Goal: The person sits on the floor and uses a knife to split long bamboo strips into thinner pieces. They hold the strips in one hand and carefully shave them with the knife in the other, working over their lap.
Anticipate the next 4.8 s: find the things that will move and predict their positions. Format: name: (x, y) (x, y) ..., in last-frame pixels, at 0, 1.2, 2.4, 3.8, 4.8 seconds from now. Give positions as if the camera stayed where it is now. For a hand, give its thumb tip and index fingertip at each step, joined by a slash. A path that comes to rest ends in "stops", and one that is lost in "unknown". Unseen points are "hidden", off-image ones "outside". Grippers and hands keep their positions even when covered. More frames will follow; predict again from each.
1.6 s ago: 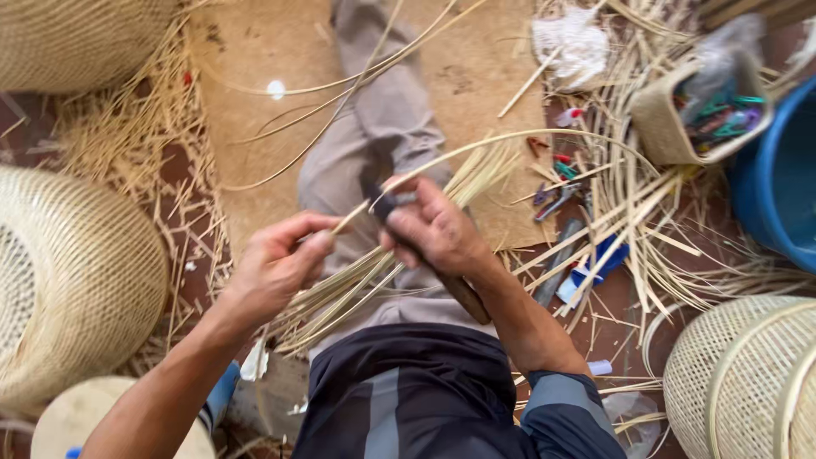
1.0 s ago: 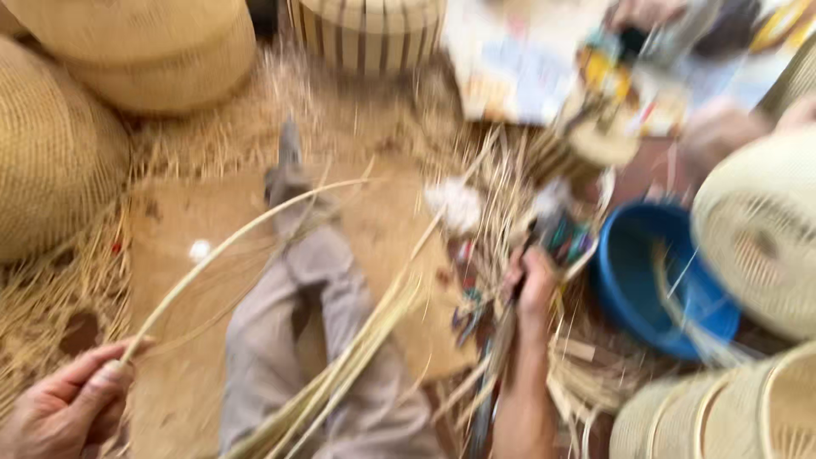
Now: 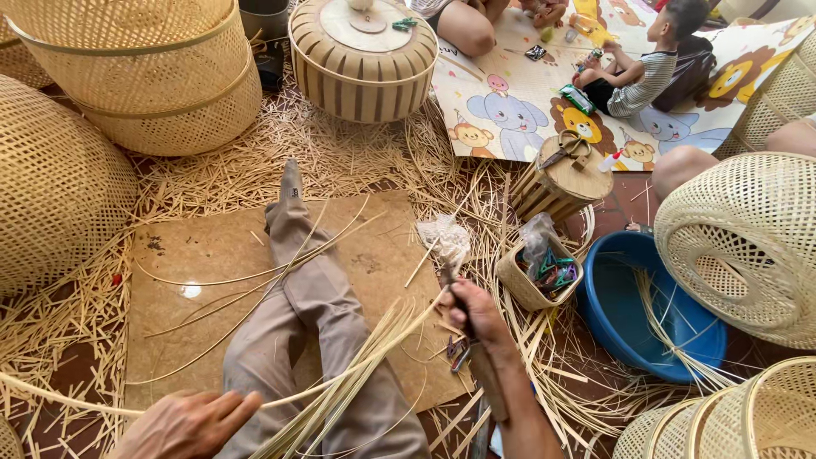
dark-bladed knife with wooden handle: (473, 342) (361, 310) (486, 310) (491, 320) (366, 417)
long thin bamboo strip: (261, 405) (249, 160) (206, 303) (239, 329) (290, 361)
left hand: (227, 425)/(254, 390) (328, 251)/(327, 243) (146, 361)/(168, 342) (179, 354)/(171, 362) (265, 382)/(264, 374)
right hand: (455, 283)/(449, 284) (348, 279)/(352, 273) (504, 240)/(496, 240) (490, 271)/(485, 274) (337, 380)/(324, 377)

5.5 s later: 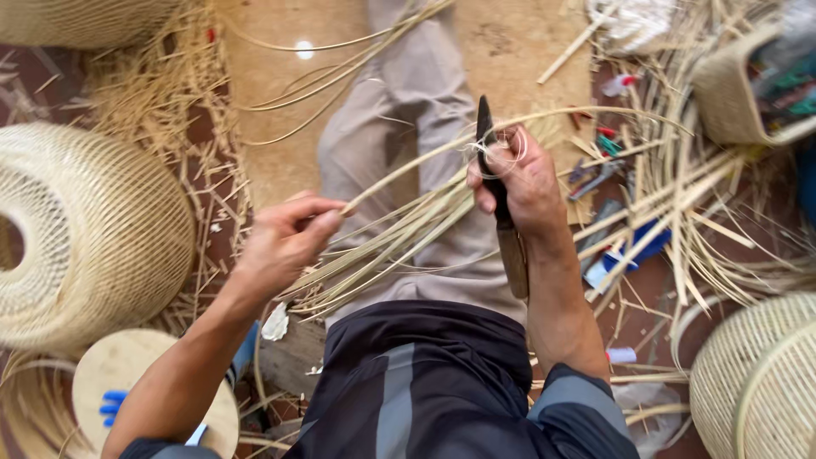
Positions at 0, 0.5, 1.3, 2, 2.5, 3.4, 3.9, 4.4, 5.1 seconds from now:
dark-bladed knife with wooden handle: (501, 204) (667, 199) (543, 225) (511, 213) (449, 250) (567, 195) (478, 239) (669, 164) (445, 232)
long thin bamboo strip: (446, 148) (266, 81) (312, 89) (352, 217) (344, 209) (186, 250) (346, 205) (321, 210) (350, 6)
left hand: (340, 216)/(350, 209) (216, 173)/(229, 169) (251, 82)/(277, 81) (333, 229)/(333, 222) (384, 201)/(382, 197) (218, 159)/(240, 124) (383, 205)/(394, 170) (274, 213)/(286, 208) (389, 102)/(389, 65)
right hand: (493, 143)/(487, 140) (744, 106)/(719, 119) (556, 157)/(545, 127) (490, 145)/(477, 137) (439, 190)/(425, 163) (585, 129)/(575, 127) (446, 180)/(436, 165) (690, 73)/(678, 81) (454, 164)/(443, 162)

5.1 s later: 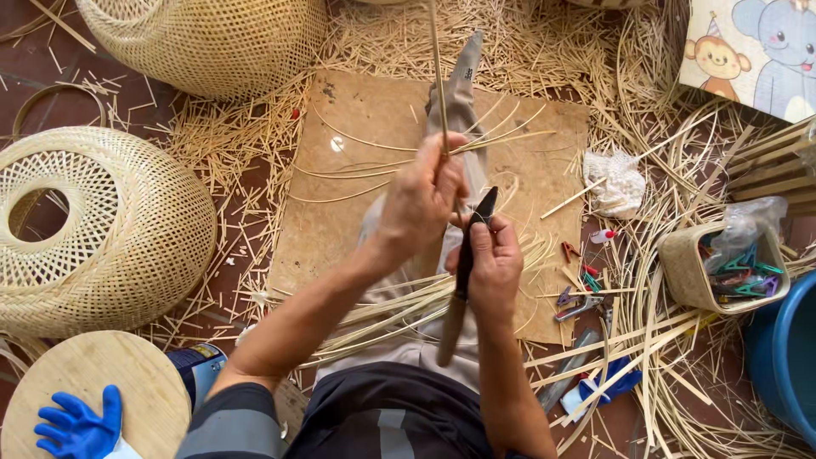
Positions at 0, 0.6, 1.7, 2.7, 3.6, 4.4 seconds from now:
dark-bladed knife with wooden handle: (464, 274) (486, 256) (632, 318) (560, 329) (466, 275) (667, 261)
long thin bamboo strip: (440, 96) (531, 165) (477, 124) (456, 213) (562, 184) (327, 198)
left hand: (453, 158)/(457, 136) (412, 221)/(427, 221) (407, 174)/(407, 159) (419, 224)/(424, 212) (438, 223)/(448, 217) (319, 206)/(334, 197)
right hand: (483, 220)/(473, 218) (469, 210)/(465, 191) (671, 267)/(657, 270) (556, 269)/(547, 264) (453, 237)/(453, 204) (729, 189)/(712, 187)

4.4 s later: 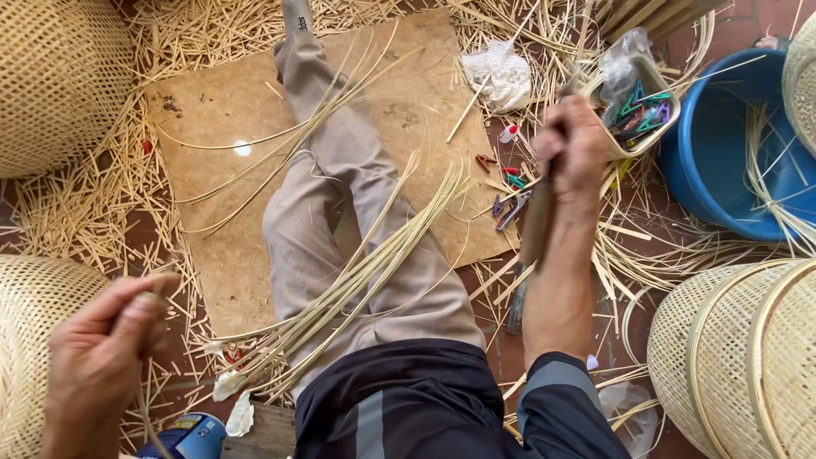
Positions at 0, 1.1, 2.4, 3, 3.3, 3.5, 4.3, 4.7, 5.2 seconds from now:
dark-bladed knife with wooden handle: (546, 185) (402, 284) (452, 233) (393, 272) (379, 266) (416, 236) (492, 211) (547, 238) (431, 277)
long thin bamboo strip: (172, 274) (293, 263) (346, 144) (335, 102) (386, 158) (456, 131) (431, 164) (297, 118) (320, 259)
left hand: (165, 289)/(183, 268) (302, 269)/(316, 232) (216, 168)/(190, 131) (283, 215)/(294, 199) (300, 258)/(318, 244) (291, 278)/(311, 267) (283, 273)/(302, 261) (243, 249)/(249, 228) (345, 259)/(361, 223)
right hand: (571, 97)/(557, 100) (371, 240)/(368, 231) (429, 190)/(437, 181) (369, 228)/(351, 197) (343, 227)/(330, 208) (386, 194)/(376, 181) (486, 154)/(477, 154) (581, 158)/(570, 163) (395, 238)/(382, 220)

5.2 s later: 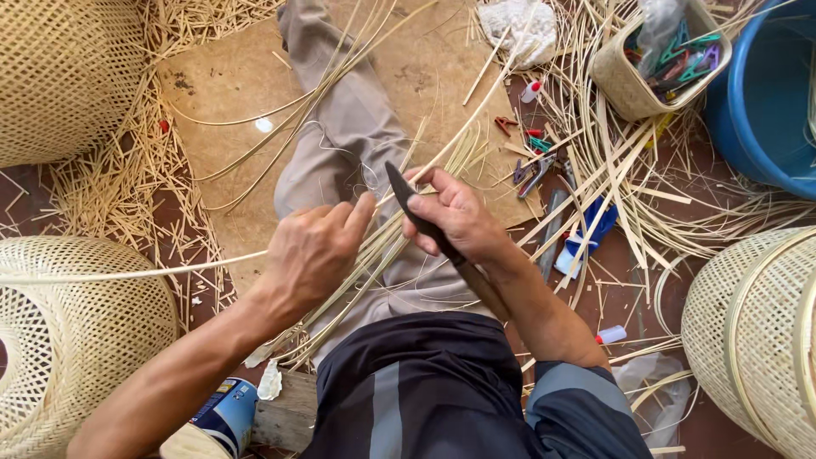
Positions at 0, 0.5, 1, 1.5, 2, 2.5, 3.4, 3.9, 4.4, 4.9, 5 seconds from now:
dark-bladed knife with wooden handle: (446, 245) (581, 169) (514, 271) (441, 298) (392, 279) (396, 289) (476, 232) (565, 213) (362, 290) (454, 223) (482, 210)
long thin bamboo strip: (331, 227) (342, 260) (276, 170) (272, 157) (267, 141) (261, 121) stops
long thin bamboo strip: hidden hidden hidden (352, 210) (403, 182) (320, 243) (322, 258) (294, 168) (396, 158) (411, 178) (410, 176)
left hand: (356, 226)/(371, 189) (279, 278)/(305, 248) (308, 229)/(296, 220) (331, 266)/(343, 265) (330, 271)/(331, 253) (325, 252)/(325, 220) (302, 276)/(313, 259) (249, 263)/(249, 247) (302, 255)/(320, 231) (286, 291)/(295, 308) (273, 296)/(283, 310)
right hand: (407, 204)/(394, 185) (581, 94)/(579, 110) (505, 221)/(502, 220) (431, 278)/(427, 273) (375, 243)/(361, 220) (364, 248)/(355, 216) (463, 185)/(455, 173) (566, 156)/(559, 153) (328, 258)/(318, 227) (434, 176)/(428, 168) (478, 156)/(472, 153)

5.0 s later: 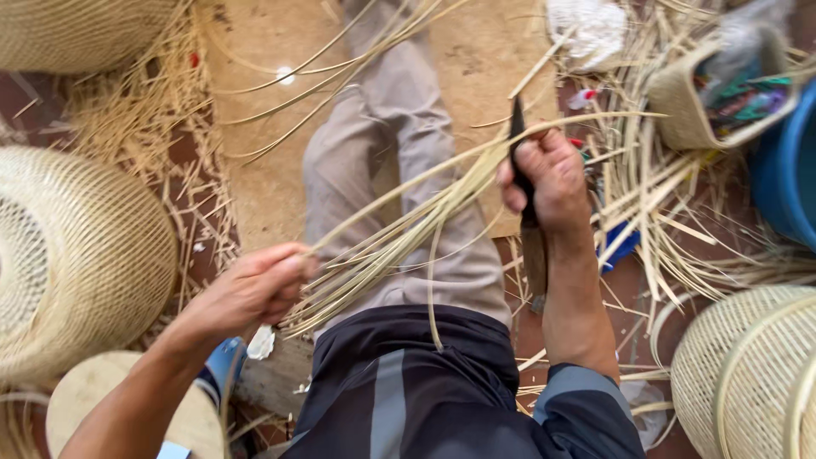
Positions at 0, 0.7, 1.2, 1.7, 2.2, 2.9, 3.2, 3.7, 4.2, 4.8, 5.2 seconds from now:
dark-bladed knife with wooden handle: (527, 204) (461, 252) (429, 250) (628, 198) (510, 218) (508, 188) (471, 216) (474, 253) (454, 241) (598, 203) (604, 205)
long thin bamboo strip: (459, 158) (412, 112) (469, 142) (339, 165) (409, 133) (416, 145) (272, 134) (289, 27) (345, 211) (359, 259) (356, 107)
left hand: (298, 265)/(307, 281) (325, 218)/(339, 212) (338, 248)/(349, 269) (253, 258)/(275, 272) (305, 250)/(315, 248) (289, 228)/(277, 208) (357, 164)/(352, 123) (285, 115)/(294, 111) (362, 212)/(372, 178) (283, 277)/(317, 245) (276, 207)/(270, 197)
right hand: (533, 147)/(526, 143) (446, 202)/(435, 174) (400, 212)/(390, 193) (666, 94)/(648, 110) (505, 165)/(490, 156) (517, 123)/(506, 120) (502, 135)/(489, 127) (463, 205)/(436, 177) (415, 199)/(404, 176) (600, 127)/(592, 135) (629, 148)/(618, 137)

